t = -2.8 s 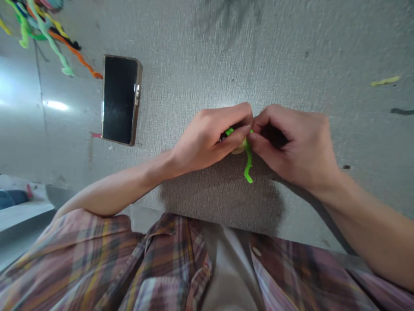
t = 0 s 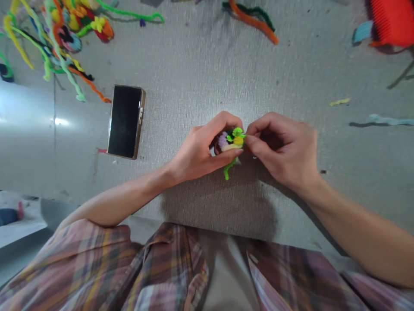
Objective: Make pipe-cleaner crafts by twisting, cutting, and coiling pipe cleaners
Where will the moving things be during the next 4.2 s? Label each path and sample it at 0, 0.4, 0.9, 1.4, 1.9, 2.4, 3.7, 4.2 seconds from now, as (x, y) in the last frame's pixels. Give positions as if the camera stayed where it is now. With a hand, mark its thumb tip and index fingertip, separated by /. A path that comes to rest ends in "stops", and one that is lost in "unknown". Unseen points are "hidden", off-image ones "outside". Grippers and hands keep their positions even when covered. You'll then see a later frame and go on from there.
multicolored pipe-cleaner craft with lime-green ends: (234, 142) (232, 141) (229, 141) (227, 141) (235, 143) (230, 142) (241, 134) (241, 132)
left hand: (250, 156)/(238, 138) (241, 143)/(236, 139) (236, 139)/(233, 137) (236, 135)/(232, 135) (233, 139)/(235, 134) (237, 140)/(236, 134) (238, 136)/(232, 146) (238, 140)/(235, 144)
right hand: (242, 138)/(250, 147) (235, 144)/(247, 153) (238, 150)/(242, 152) (232, 150)/(236, 147) (239, 142)/(245, 146) (234, 152)/(236, 151) (247, 147)/(249, 143) (249, 141)/(249, 140)

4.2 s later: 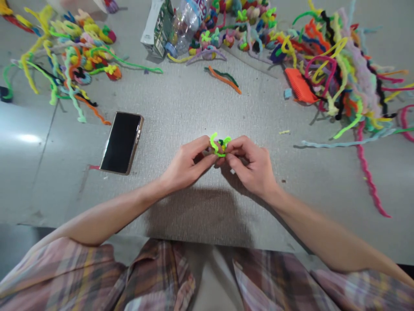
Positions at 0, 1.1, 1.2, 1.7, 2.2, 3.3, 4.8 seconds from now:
multicolored pipe-cleaner craft with lime-green ends: (220, 149) (219, 162) (219, 162) (221, 162) (221, 160) (215, 158) (210, 163)
right hand: (226, 156)/(226, 156) (221, 154)/(223, 158) (223, 155)/(223, 156) (225, 155)/(224, 164) (224, 154)/(227, 158) (217, 161)/(217, 163) (216, 165)/(217, 159)

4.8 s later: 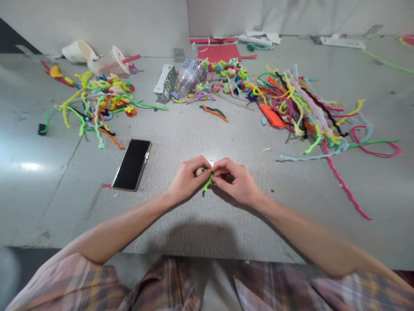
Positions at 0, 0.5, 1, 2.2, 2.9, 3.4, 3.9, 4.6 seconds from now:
multicolored pipe-cleaner craft with lime-green ends: (208, 177) (212, 180) (216, 181) (205, 179) (208, 168) (209, 165) (208, 166) (215, 161)
left hand: (213, 170)/(212, 176) (210, 173)/(215, 177) (213, 183)/(216, 181) (210, 183)/(208, 176) (215, 166)/(211, 167) (212, 161)/(209, 168) (214, 163)/(210, 169) (215, 168)/(213, 155)
right hand: (213, 178)/(213, 173) (212, 171)/(216, 172) (217, 170)/(222, 171) (214, 177)/(212, 175) (216, 170)/(213, 168) (210, 170)/(215, 168) (210, 171)/(212, 172) (212, 166)/(219, 163)

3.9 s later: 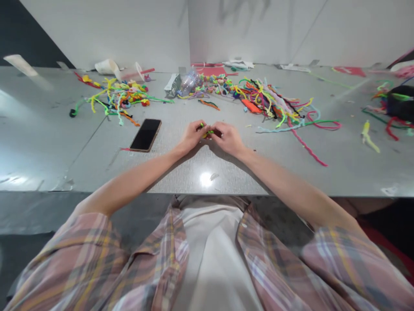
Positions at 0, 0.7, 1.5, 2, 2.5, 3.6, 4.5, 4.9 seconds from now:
multicolored pipe-cleaner craft with lime-green ends: (206, 131) (211, 127) (205, 123) (208, 126) (207, 124) (214, 127) stops
left hand: (210, 128)/(207, 134) (211, 131)/(210, 125) (208, 126)/(208, 120) (212, 129)/(208, 121) (209, 126)/(209, 125) (214, 129)/(219, 128) (218, 120)/(216, 128) (214, 122)/(214, 128)
right hand: (208, 134)/(209, 138) (209, 126)/(214, 132) (209, 132)/(206, 133) (213, 128)/(214, 128) (213, 126)/(210, 128) (220, 126)/(218, 130) (223, 121)/(219, 124) (217, 126)/(215, 131)

